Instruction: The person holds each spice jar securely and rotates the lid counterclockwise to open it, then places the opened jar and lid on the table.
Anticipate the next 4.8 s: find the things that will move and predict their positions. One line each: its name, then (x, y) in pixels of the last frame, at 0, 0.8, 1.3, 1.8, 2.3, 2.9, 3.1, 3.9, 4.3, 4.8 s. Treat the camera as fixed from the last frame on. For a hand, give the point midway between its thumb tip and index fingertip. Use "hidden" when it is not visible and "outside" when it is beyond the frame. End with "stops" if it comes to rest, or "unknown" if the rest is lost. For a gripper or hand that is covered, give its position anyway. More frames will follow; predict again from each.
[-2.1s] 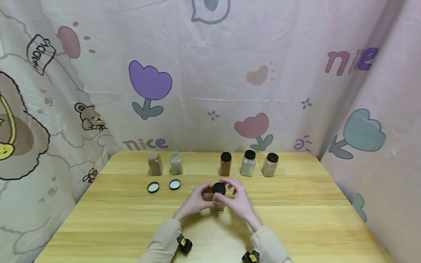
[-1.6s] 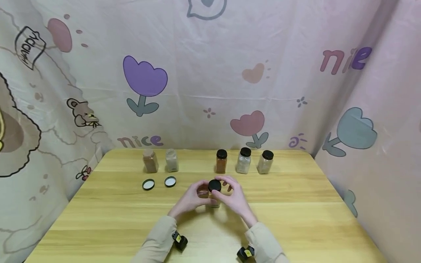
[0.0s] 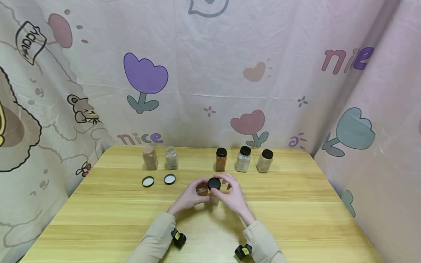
yellow spice jar: (213, 195) (213, 195) (213, 195) (213, 195) (213, 196) (213, 195) (213, 194) (212, 191) (211, 189) (206, 185)
black lid of the yellow spice jar: (214, 183) (214, 184) (213, 184) (214, 184) (214, 184) (215, 183) (215, 183) (220, 179) stops
left hand: (209, 193) (209, 193) (209, 193) (209, 193) (209, 193) (209, 193) (209, 193) (209, 193) (206, 192) (202, 185)

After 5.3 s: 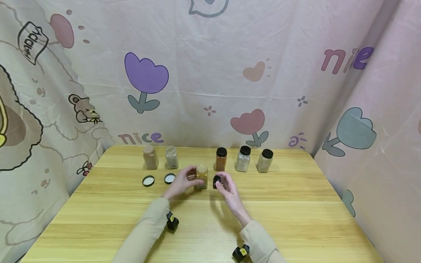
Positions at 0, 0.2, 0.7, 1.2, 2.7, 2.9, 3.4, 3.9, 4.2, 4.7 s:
yellow spice jar: (202, 178) (200, 175) (198, 168) (195, 163) (192, 156) stops
black lid of the yellow spice jar: (216, 182) (214, 183) (209, 185) (204, 181) (194, 177) (193, 177) stops
left hand: (197, 177) (196, 173) (194, 167) (191, 161) (187, 156) (185, 155) (181, 156) (180, 159) (179, 158) (188, 163)
right hand: (212, 180) (209, 180) (204, 184) (199, 181) (190, 177) (189, 176) (187, 176) (195, 177) (201, 179) (215, 180)

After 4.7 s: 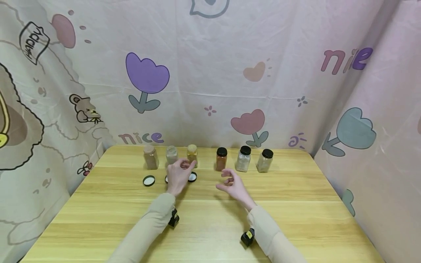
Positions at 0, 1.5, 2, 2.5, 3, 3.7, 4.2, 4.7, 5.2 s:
red spice jar: (221, 161) (221, 162) (221, 163) (217, 169) (215, 178) (216, 187) (217, 190) stops
black lid of the red spice jar: (222, 152) (221, 151) (221, 153) (218, 159) (216, 167) (217, 176) (218, 179) stops
left hand: (188, 163) (217, 157) (217, 159) (214, 166) (212, 175) (213, 185) (213, 189) (216, 192) (217, 193)
right hand: (215, 180) (224, 183) (224, 184) (224, 184) (224, 184) (217, 183) (213, 181) stops

